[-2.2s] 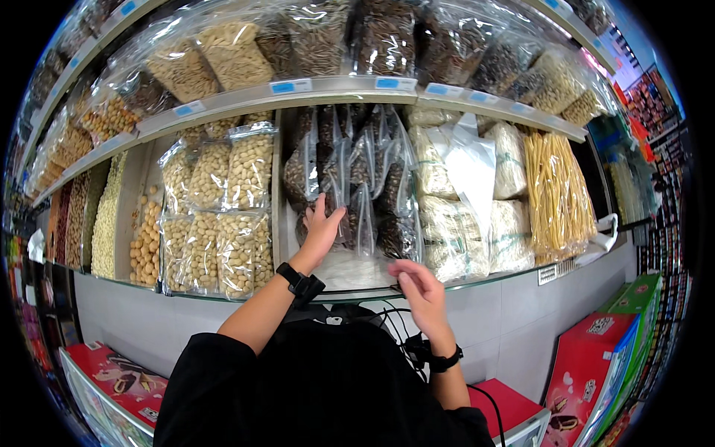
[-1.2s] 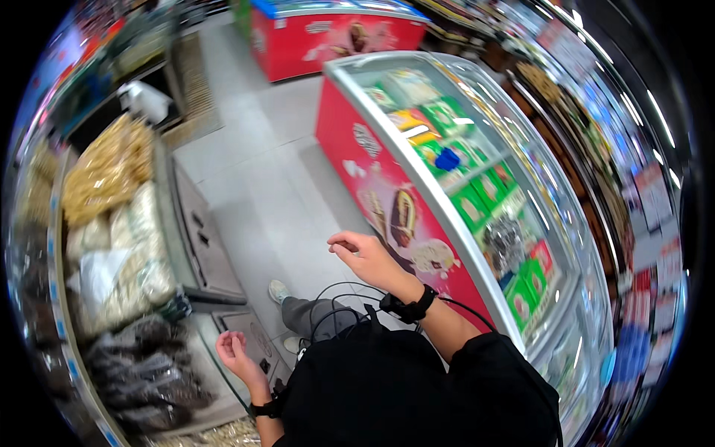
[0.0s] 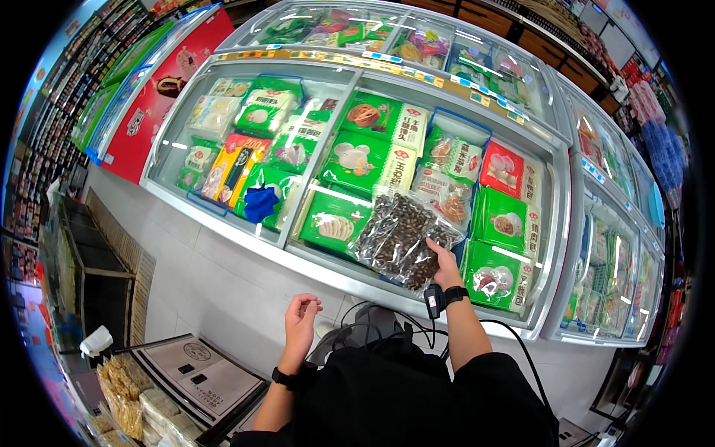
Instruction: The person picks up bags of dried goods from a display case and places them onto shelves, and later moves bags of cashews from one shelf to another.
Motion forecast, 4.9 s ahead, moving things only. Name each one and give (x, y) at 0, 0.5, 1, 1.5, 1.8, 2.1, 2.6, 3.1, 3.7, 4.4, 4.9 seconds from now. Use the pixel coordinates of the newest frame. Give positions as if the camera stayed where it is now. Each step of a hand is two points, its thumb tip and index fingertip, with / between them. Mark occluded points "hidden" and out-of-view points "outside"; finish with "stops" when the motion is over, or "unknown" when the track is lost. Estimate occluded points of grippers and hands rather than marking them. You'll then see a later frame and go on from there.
clear bag of dark seeds: (418, 248) (475, 247) (409, 232) (404, 248) (390, 271) (304, 396) outside hidden outside outside outside
clear bag of dark seeds: (393, 235) (393, 235) (392, 241) hidden hidden hidden outside outside outside outside outside
left hand: (314, 302)/(315, 298) (325, 276)/(327, 274) (306, 284)/(308, 282) (293, 309)/(296, 307) (285, 341)/(288, 336) (273, 409)/(273, 404) outside outside outside outside outside
right hand: (429, 240)/(428, 239) (481, 242)/(480, 239) (418, 216)/(418, 213) (432, 215)/(422, 213) (412, 228)/(413, 226) (323, 342)/(333, 321) outside outside outside outside (171, 439)/(169, 439)

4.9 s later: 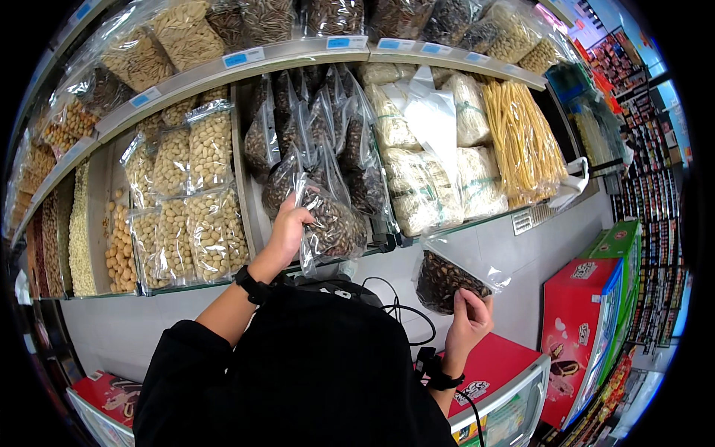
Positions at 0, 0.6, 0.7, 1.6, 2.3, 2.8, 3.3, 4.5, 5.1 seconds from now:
clear bag of dark seeds: (452, 282) (451, 291) (450, 289) (406, 247) (296, 251) (312, 240) (311, 233) (341, 372) hidden
clear bag of dark seeds: (332, 229) (338, 231) (343, 242) (354, 223) (354, 223) hidden hidden hidden hidden
left hand: (309, 218)/(321, 194) (328, 229)/(341, 197) (332, 237)/(345, 207) (354, 278)/(357, 239) (323, 258)/(312, 227) (336, 244)/(320, 211) (335, 238)/(319, 212) (408, 386)/(416, 381) (422, 442)/(424, 441)
right hand: (457, 294)/(460, 291) (452, 304)/(455, 301) (451, 302)/(454, 299) (438, 303)/(446, 270) (377, 270)/(390, 255) (365, 235)/(380, 228) (396, 247)/(408, 229) outside outside

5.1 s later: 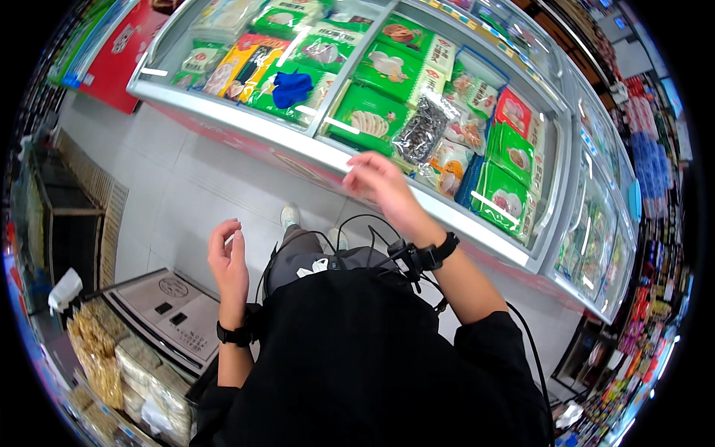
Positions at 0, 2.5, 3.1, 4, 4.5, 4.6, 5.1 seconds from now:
clear bag of dark seeds: (421, 131) (421, 131) (421, 131) (416, 140) (252, 401) (256, 442) outside
left hand: (237, 235)/(238, 226) (309, 317)/(323, 316) (279, 147)/(291, 142) (276, 276)/(279, 267) (322, 394)/(261, 398) (319, 417)/(260, 429) outside

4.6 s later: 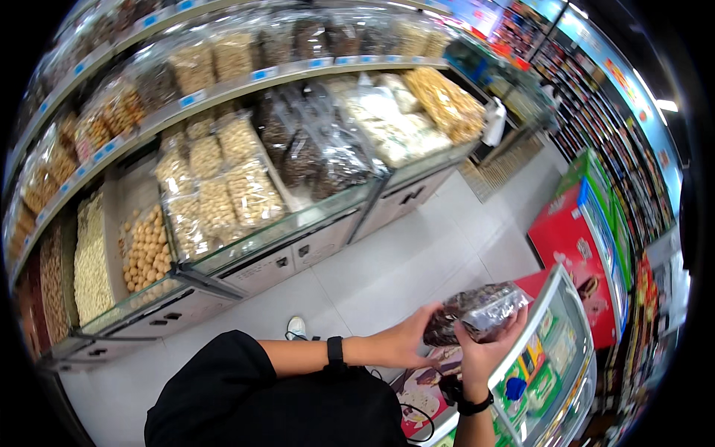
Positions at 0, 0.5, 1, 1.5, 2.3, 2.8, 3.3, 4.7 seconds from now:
clear bag of dark seeds: (475, 314) (331, 235) (343, 178) (324, 156) (319, 190) (325, 183) stops
left hand: (437, 364)/(445, 302) (325, 277)/(324, 235) (316, 196)/(315, 176) (325, 170)/(301, 159) (347, 189)/(318, 185) (343, 197)/(319, 184) (406, 227)/(410, 231) (418, 205)/(424, 202)
right hand: (456, 327)/(523, 299) (366, 246)/(369, 186) (360, 179)/(356, 164) (332, 150)/(328, 149) (385, 134)/(382, 132) (428, 145)/(429, 148) (450, 76)/(451, 78) (316, 137)/(313, 142)

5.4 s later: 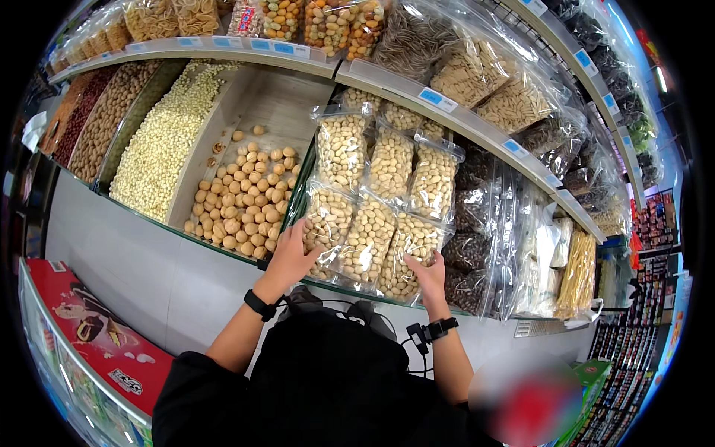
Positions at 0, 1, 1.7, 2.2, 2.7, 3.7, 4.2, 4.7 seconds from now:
clear bag of peanuts: (326, 229) (322, 226) (338, 250) (360, 316) outside outside outside outside
clear bag of peanuts: (368, 240) hidden (376, 217) (427, 270) outside hidden hidden hidden
clear bag of peanuts: (410, 257) (376, 249) (392, 268) (413, 351) outside outside outside outside
left hand: (323, 249)/(305, 220) (329, 240)/(314, 214) (336, 239)/(349, 249) (346, 313)/(364, 294) outside outside outside outside
right hand: (410, 257)/(428, 248) (389, 244)/(386, 239) (404, 269)/(389, 262) (423, 362)/(415, 326) outside outside outside outside

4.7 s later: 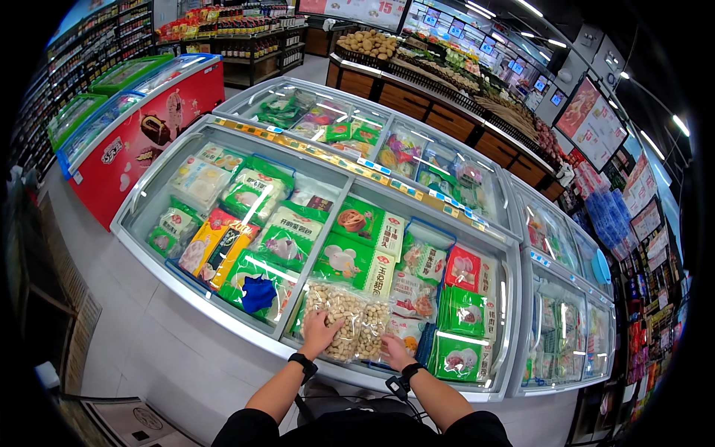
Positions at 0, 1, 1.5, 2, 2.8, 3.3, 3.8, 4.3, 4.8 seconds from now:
clear bag of peanuts: (371, 329) (372, 353) hidden hidden hidden hidden hidden hidden hidden
left hand: (342, 323)/(328, 314) outside unknown
right hand: (381, 335)/(382, 334) (340, 415)/(338, 414) outside outside unknown

